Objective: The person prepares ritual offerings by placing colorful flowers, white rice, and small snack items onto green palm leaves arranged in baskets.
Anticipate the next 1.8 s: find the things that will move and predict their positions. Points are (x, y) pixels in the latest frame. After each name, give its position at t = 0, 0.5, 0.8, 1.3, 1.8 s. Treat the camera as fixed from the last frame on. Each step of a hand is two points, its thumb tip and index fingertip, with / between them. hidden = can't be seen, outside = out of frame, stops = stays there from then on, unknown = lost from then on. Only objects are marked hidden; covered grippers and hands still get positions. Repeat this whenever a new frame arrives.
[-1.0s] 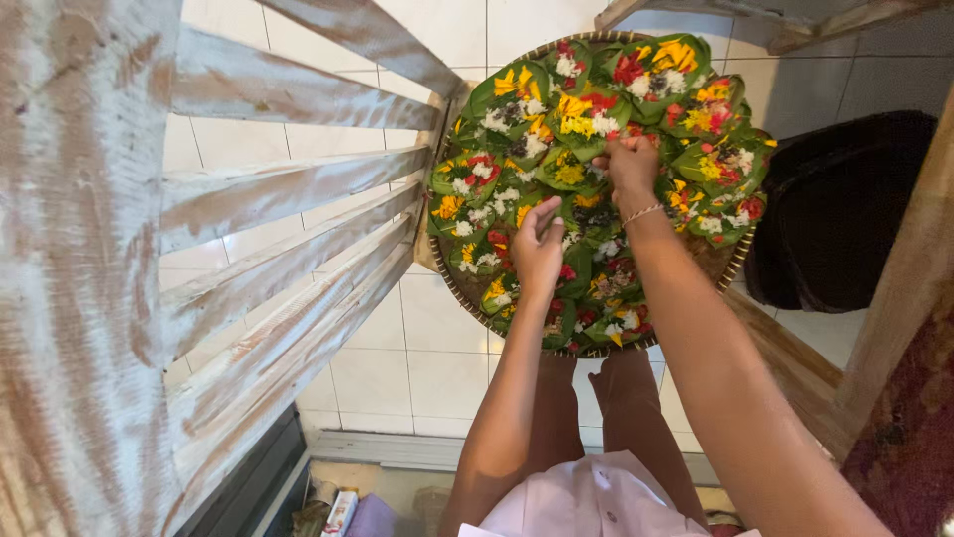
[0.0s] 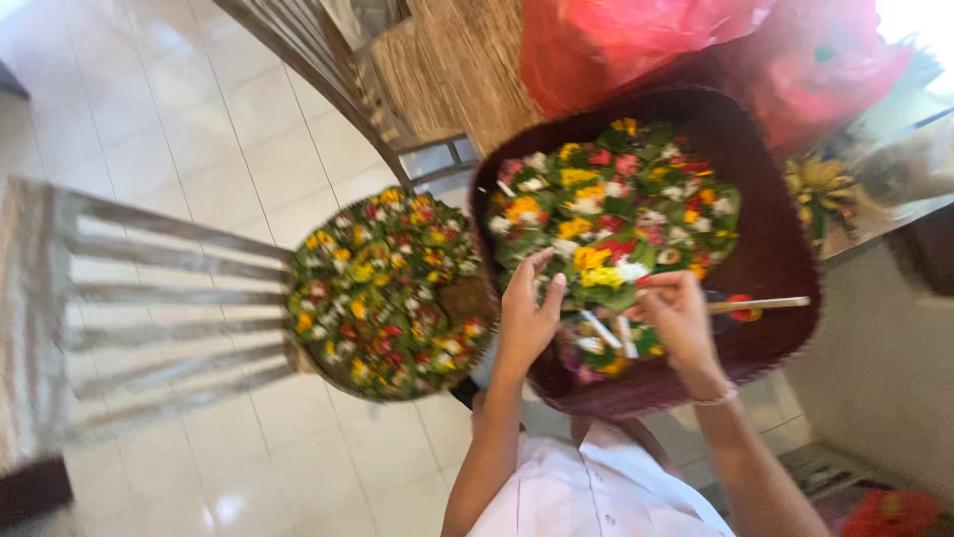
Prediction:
green leaf offering with yellow and red flowers and white rice: (602, 272) (606, 275) (634, 269) stops
left hand: (560, 274)/(550, 250) (589, 285)/(572, 263) (616, 259)/(603, 245) (862, 143)/(838, 104) (834, 73)/(793, 78)
right hand: (642, 291)/(653, 279) (609, 298)/(629, 284) (631, 279)/(650, 274) (907, 121)/(884, 107) (764, 60)/(759, 65)

